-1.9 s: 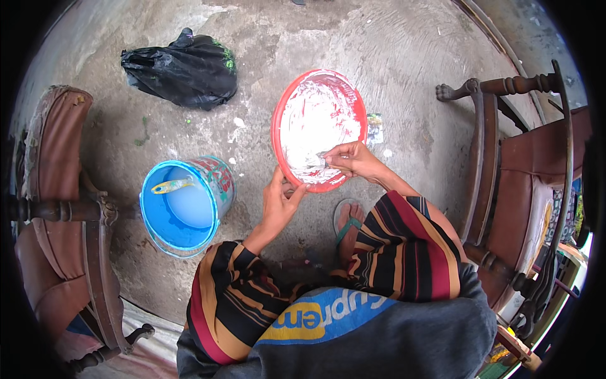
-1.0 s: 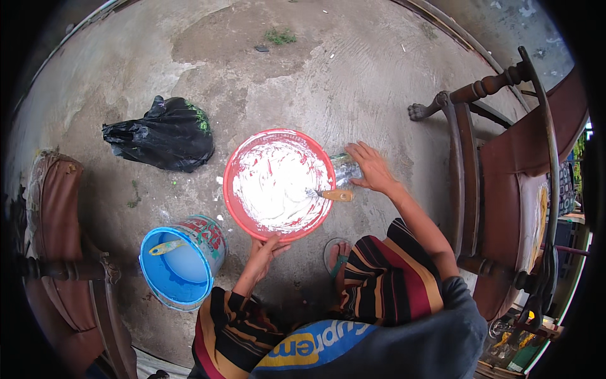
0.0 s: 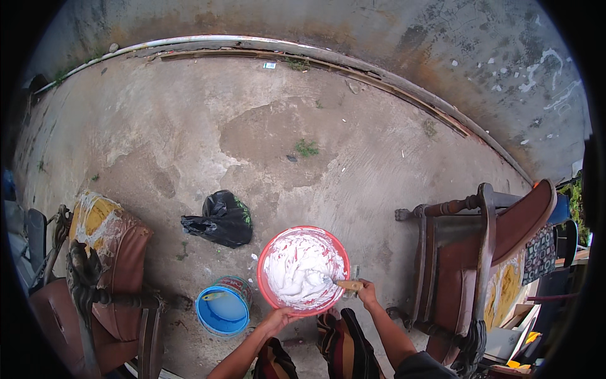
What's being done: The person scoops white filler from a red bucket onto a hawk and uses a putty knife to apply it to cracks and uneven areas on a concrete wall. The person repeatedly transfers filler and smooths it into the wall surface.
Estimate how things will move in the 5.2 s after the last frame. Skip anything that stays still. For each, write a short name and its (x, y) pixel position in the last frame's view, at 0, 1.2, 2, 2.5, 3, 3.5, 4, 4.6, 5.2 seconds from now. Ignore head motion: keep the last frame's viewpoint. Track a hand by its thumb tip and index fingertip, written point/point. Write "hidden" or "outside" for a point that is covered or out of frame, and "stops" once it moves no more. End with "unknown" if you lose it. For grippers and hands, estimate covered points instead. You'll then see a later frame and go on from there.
red plastic basin of white filler: (304, 271) (434, 142) (406, 11) outside outside outside outside outside (356, 10)
putty knife with wooden handle: (344, 283) (498, 170) (472, 30) outside outside outside outside (395, 5) (408, 33)
left hand: (292, 308)/(298, 305) (478, 246)/(450, 236) (433, 9)/(431, 32) outside outside outside outside outside outside/(339, 2)
right hand: (354, 281)/(352, 284) (433, 245)/(420, 250) (397, 60)/(389, 61) unknown

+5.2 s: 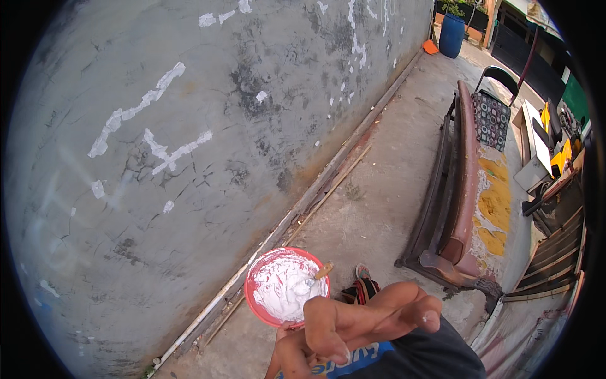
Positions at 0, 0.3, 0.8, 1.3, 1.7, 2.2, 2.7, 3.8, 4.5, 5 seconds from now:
red plastic basin of white filler: (286, 288) (296, 266) (354, 213) (367, 208) (362, 221) stops
putty knife with wooden handle: (320, 274) (327, 255) (381, 214) (385, 219) (377, 229) (370, 229) (372, 229) (376, 196) (410, 160) (399, 159)
rectangular metal plate (hawk): hidden hidden hidden (329, 253) (339, 265) (347, 256) (344, 237) (362, 195) (371, 165) (378, 154)
left hand: (294, 322)/(297, 320) (303, 302)/(304, 295) (353, 244)/(356, 243) (341, 256)/(328, 256) (336, 268)/(333, 266) (340, 256)/(338, 256) (341, 237)/(339, 237) (357, 186)/(359, 188) (363, 152)/(357, 157) (371, 141)/(372, 143)
right hand: (448, 301)/(342, 355) (349, 226)/(342, 197) (382, 223)/(378, 222) (379, 225)/(380, 223) (371, 236)/(372, 235) (371, 230)/(373, 229) (376, 231)/(376, 231) (379, 201)/(375, 193) (415, 163)/(412, 161) (405, 156)/(407, 161)

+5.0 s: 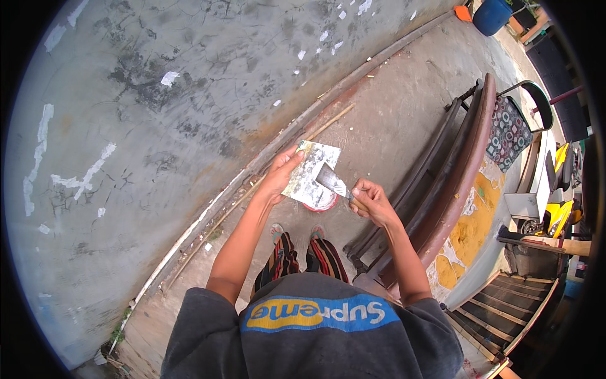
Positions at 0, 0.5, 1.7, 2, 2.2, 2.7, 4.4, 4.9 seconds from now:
putty knife with wooden handle: (343, 190) (339, 202) (219, 182) (202, 180) (186, 144) (146, 126) (65, 101) (60, 101)
rectangular metal plate (hawk): (311, 172) (313, 181) (229, 174) (208, 171) (172, 182) (106, 223) (111, 216) (110, 217)
left hand: (302, 152)/(310, 148) (305, 161)/(314, 154) (214, 163)/(214, 155) (195, 163)/(199, 157) (160, 177)/(168, 169) (94, 236)/(99, 221) (100, 227)/(104, 212) (99, 226)/(104, 211)
right hand: (353, 189)/(355, 196) (354, 198)/(352, 205) (231, 181)/(233, 178) (207, 174)/(208, 171) (189, 142)/(191, 141) (147, 139)/(153, 119) (80, 120)/(68, 107) (76, 116)/(64, 103)

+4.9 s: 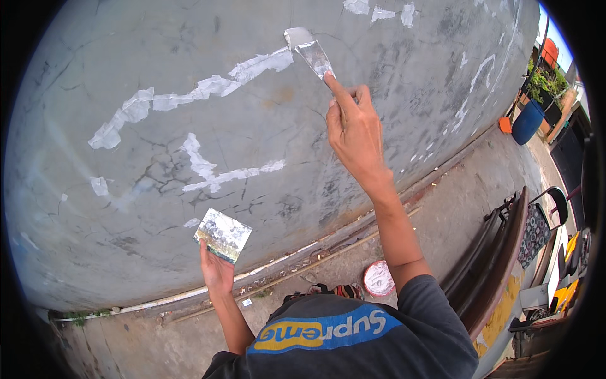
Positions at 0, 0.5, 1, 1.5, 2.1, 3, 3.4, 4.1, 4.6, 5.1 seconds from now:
putty knife with wooden handle: (322, 68) (320, 62) (311, 50) (339, 54) (341, 48) (332, 82) (336, 71) (367, 35) (362, 27) (354, 19)
rectangular metal plate (hawk): (223, 236) (226, 236) (228, 236) (237, 234) hidden hidden hidden (248, 228) (271, 226) (302, 218)
right hand: (333, 105)/(327, 76) (336, 96)/(330, 74) (329, 79)/(317, 56) (355, 84)/(346, 61) (346, 88)/(346, 60) (337, 104)/(340, 82) (348, 93)/(345, 74) (392, 69)/(374, 44) (394, 48)/(369, 27) (396, 51)/(364, 24)

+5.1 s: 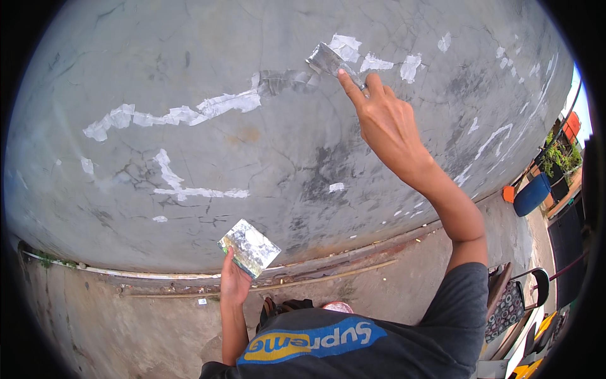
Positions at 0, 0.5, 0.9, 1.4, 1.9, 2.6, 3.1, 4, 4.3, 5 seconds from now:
putty knife with wooden handle: (336, 67) (351, 73) (334, 88) (329, 73) (340, 100) (363, 193) (338, 206) (380, 186) (368, 172) (330, 184)
rectangular metal plate (hawk): (249, 249) (245, 241) (240, 240) (234, 246) (235, 247) (227, 245) (220, 245) (219, 235) (240, 251) (238, 258)
left hand: (229, 247)/(242, 237) (223, 240)/(237, 230) (219, 236)/(235, 227) (211, 244)/(227, 233) (214, 245)/(229, 235) (205, 241)/(220, 232) (201, 245)/(212, 235) (197, 234)/(210, 223) (218, 252)/(230, 241) (220, 261)/(230, 250)
right hand: (377, 109)/(345, 74) (381, 111)/(357, 80) (360, 124)/(340, 93) (350, 110)/(336, 81) (361, 131)/(350, 107) (365, 203)/(366, 190) (343, 208)/(340, 197) (384, 190)/(381, 176) (372, 180)/(371, 165) (327, 188)/(341, 174)

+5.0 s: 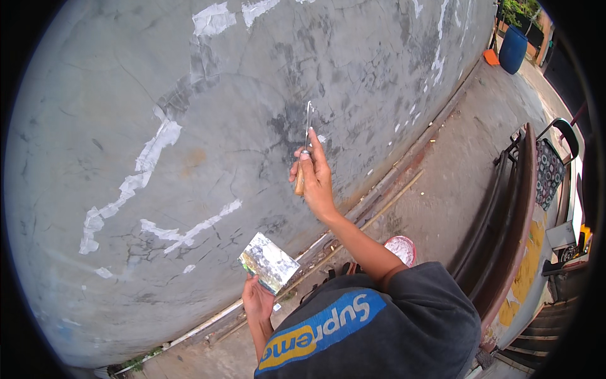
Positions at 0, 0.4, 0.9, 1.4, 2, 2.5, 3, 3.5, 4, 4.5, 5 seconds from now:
putty knife with wooden handle: (306, 147) (280, 136) (283, 137) (299, 125) (296, 132) (286, 123) (282, 126) (280, 120) (258, 118) (299, 110) (289, 100)
rectangular metal plate (hawk): (269, 263) (256, 266) (249, 264) (254, 262) (254, 265) (255, 265) (259, 260) (259, 261) (259, 259) (262, 258) (267, 259)
left hand: (254, 276)/(258, 260) (241, 279)/(246, 263) (233, 275)/(241, 261) (237, 273)/(244, 257) (237, 276)/(244, 260) (240, 276)/(246, 260) (243, 271)/(250, 255) (243, 271)/(249, 253) (244, 269)/(249, 252) (246, 268)/(253, 251) (252, 269)/(258, 252)
right hand: (305, 154)/(311, 131) (271, 145)/(287, 119) (281, 150)/(286, 126) (295, 135)/(296, 114) (295, 137)/(297, 118) (281, 126)/(292, 103) (274, 136)/(284, 113) (274, 132)/(282, 109) (248, 133)/(259, 106) (294, 120)/(296, 93) (300, 124)/(291, 103)

